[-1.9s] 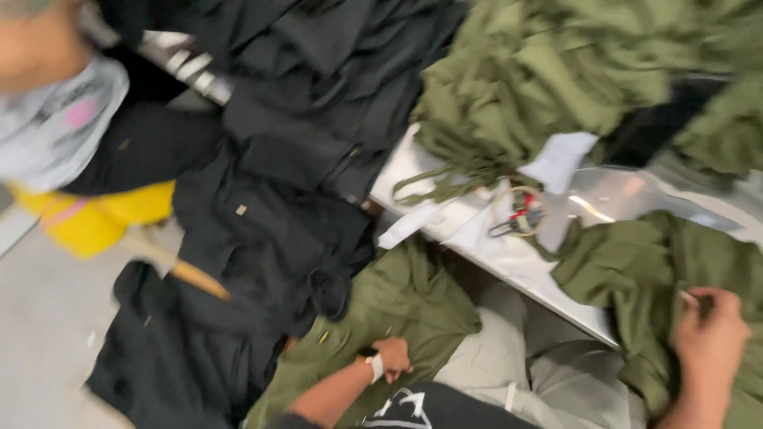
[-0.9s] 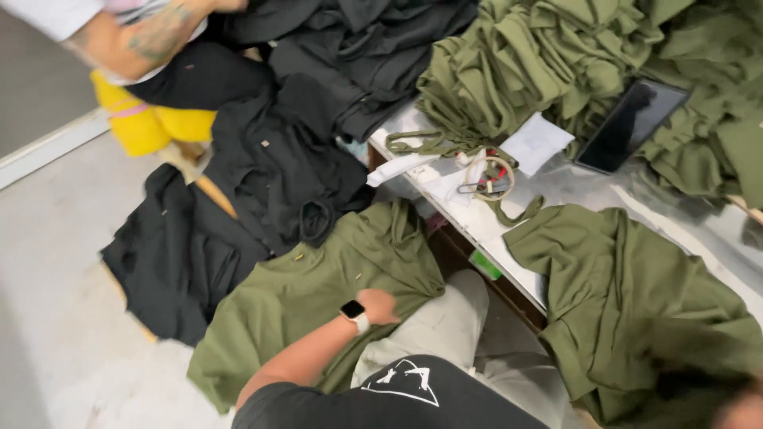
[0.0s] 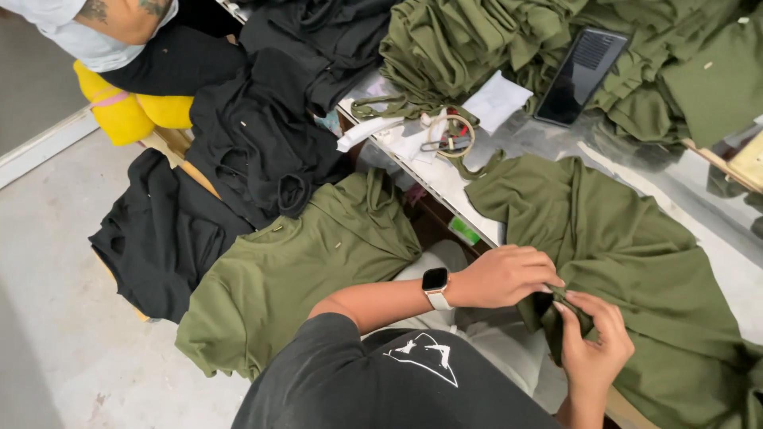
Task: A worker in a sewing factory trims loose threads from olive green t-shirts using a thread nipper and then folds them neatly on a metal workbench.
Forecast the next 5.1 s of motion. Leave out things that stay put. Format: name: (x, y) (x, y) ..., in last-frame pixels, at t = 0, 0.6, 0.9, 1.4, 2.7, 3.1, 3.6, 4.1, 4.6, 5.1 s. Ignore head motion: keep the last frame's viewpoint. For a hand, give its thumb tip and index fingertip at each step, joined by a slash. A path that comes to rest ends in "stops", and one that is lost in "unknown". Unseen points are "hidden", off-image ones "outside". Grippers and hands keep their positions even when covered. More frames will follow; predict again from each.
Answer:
olive green t-shirt: (614, 268) (644, 285) (648, 277) (656, 271) (648, 260) (654, 257) (655, 255) (652, 259) stops
left hand: (546, 286)/(559, 283) (577, 234)/(601, 238) (597, 262)/(601, 250) (602, 262)/(607, 271) (596, 276)/(590, 283) (608, 284)/(594, 288) (606, 265)/(590, 273) (610, 287)/(598, 295) (609, 294)/(600, 302) (610, 294)/(600, 301)
right hand: (563, 300)/(566, 301) (619, 268)/(613, 285) (622, 270)/(610, 285) (624, 271)/(608, 282) (620, 292)/(612, 305) (621, 295)/(613, 309) (635, 287)/(619, 283) (635, 301)/(619, 311) (634, 309)/(620, 324) (631, 310)/(618, 317)

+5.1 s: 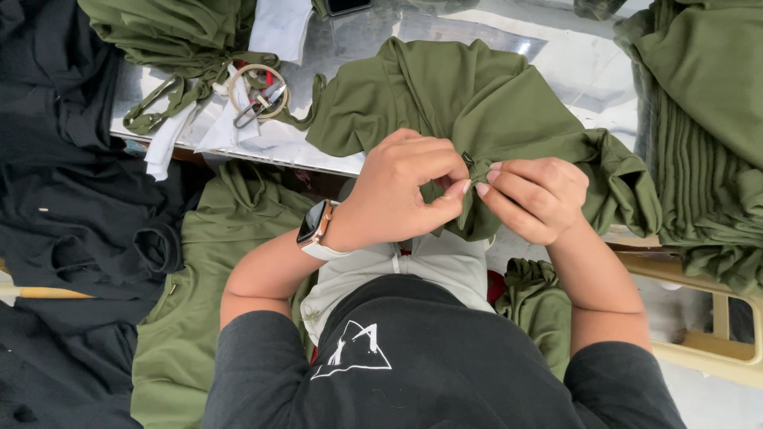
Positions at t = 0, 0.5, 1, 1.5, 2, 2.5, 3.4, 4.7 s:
olive green t-shirt: (483, 122) (481, 123) (477, 127) (480, 135) (486, 135) (477, 151) (489, 128) (495, 117)
left hand: (461, 179)/(456, 192) (457, 180)/(449, 195) (474, 239)/(476, 197) (426, 173)/(429, 163) (496, 212)/(501, 197) (441, 197)/(466, 194) (465, 152)/(455, 155) (455, 191)/(463, 180)
right hand: (488, 179)/(484, 190) (482, 185)/(480, 198) (519, 186)/(507, 177) (575, 222)/(572, 218) (497, 214)/(503, 207) (491, 208)/(485, 208) (486, 170)/(490, 159) (518, 178)/(503, 156)

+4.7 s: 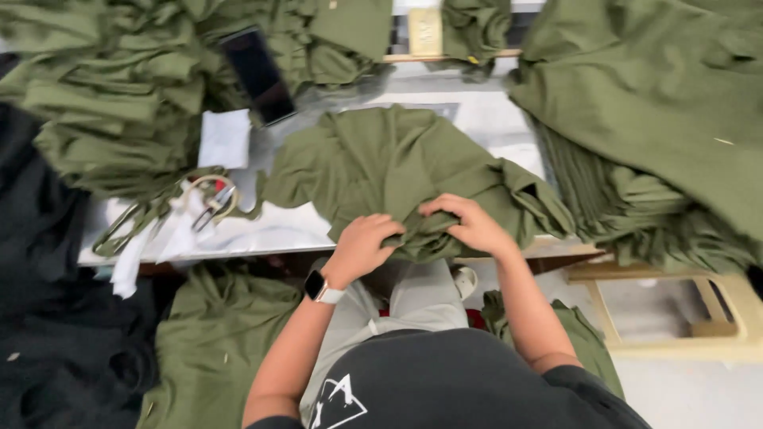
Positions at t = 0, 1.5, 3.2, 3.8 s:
olive green t-shirt: (411, 179) (393, 191) (445, 165) (421, 186)
left hand: (399, 245)/(403, 234) (367, 230)/(377, 238) (246, 147)/(217, 100) (311, 226)/(314, 227)
right hand: (444, 222)/(426, 207) (394, 232)/(405, 237) (622, 80)/(626, 66) (520, 196)/(520, 196)

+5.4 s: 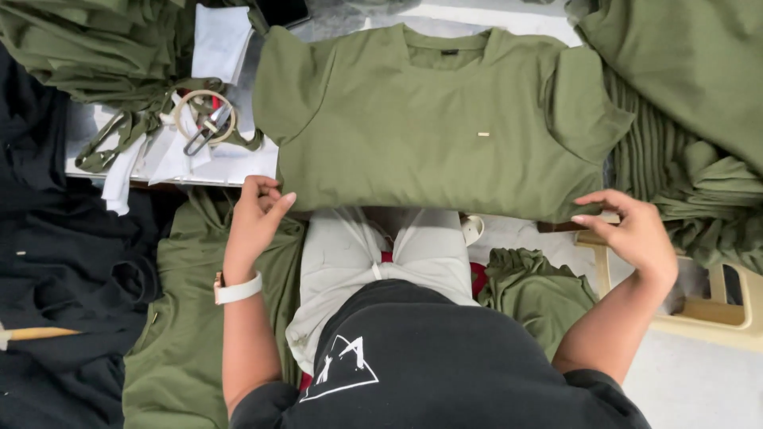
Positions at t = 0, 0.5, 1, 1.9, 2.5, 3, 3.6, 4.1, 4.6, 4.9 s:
olive green t-shirt: (435, 125) (460, 144) (461, 130) (436, 105) (432, 111) (422, 116) (396, 132) (398, 140) (397, 134) (395, 134)
left hand: (290, 196)/(275, 188) (222, 159)/(180, 155) (230, 52)/(129, 3) (537, 186)/(547, 135) (372, 160)/(381, 156) (430, 164)/(440, 168) (408, 186)/(417, 191) (404, 189)/(416, 198) (402, 194)/(413, 200) (410, 205)/(413, 215)
right hand: (577, 218)/(579, 206) (762, 183)/outside (714, 77)/(744, 41) (555, 155)/(548, 160) (456, 178)/(443, 152) (445, 172)/(457, 169) (439, 192)/(444, 190) (434, 205)/(448, 202) (421, 203)/(431, 197) (430, 206)/(439, 212)

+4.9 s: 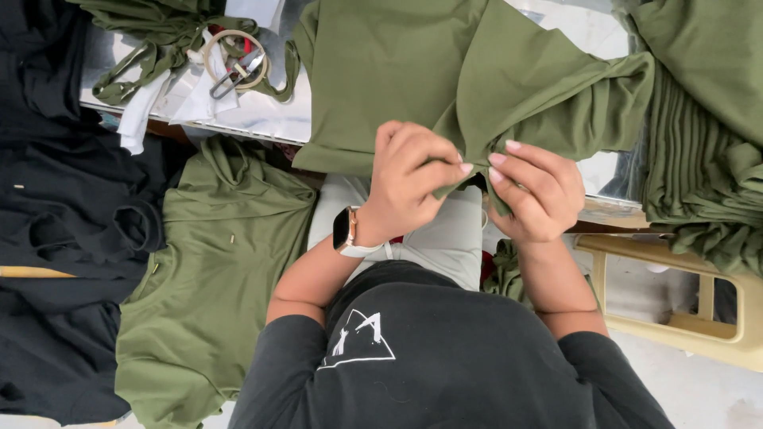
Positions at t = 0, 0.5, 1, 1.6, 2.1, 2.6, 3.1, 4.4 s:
olive green t-shirt: (459, 86) (461, 85) (459, 86) (462, 84) (452, 104) (448, 98) (448, 94) (454, 106)
left hand: (465, 164)/(466, 176) (465, 177)/(463, 195) (459, 176)/(463, 191) (463, 174)/(467, 188) (460, 172)/(461, 164) (455, 168)/(444, 165) (451, 172)/(448, 168) (452, 184)/(447, 174)
right hand: (482, 169)/(488, 178) (500, 177)/(500, 188) (497, 178)/(501, 186) (508, 175)/(508, 187) (477, 164)/(487, 177) (483, 165)/(472, 168) (460, 174)/(466, 172) (457, 172)/(461, 169)

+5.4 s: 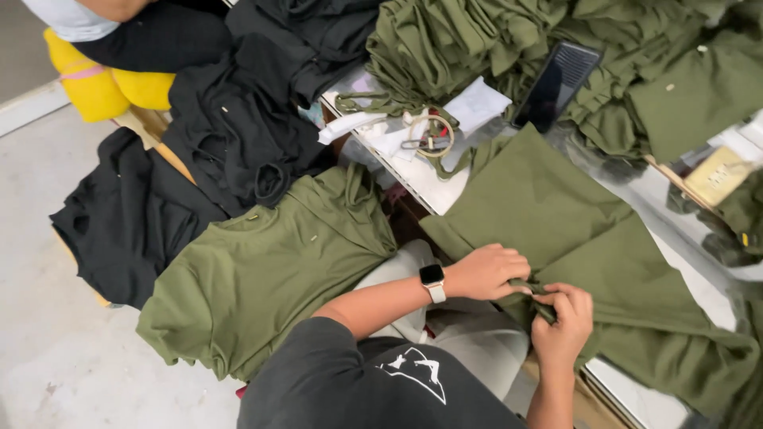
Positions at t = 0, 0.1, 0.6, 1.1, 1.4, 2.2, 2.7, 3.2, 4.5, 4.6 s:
olive green t-shirt: (578, 262) (579, 262) (574, 254) (570, 253) (570, 254) (575, 247) (575, 247) (557, 233) (572, 245) (577, 245)
right hand: (550, 315)/(540, 302) (545, 312)/(537, 300) (543, 312)/(534, 299) (543, 309)/(533, 298) (542, 308)/(534, 298) (542, 306)/(537, 298) (537, 296)/(539, 289) (542, 278)/(543, 281) (537, 286)/(541, 286) (543, 285)/(547, 293)

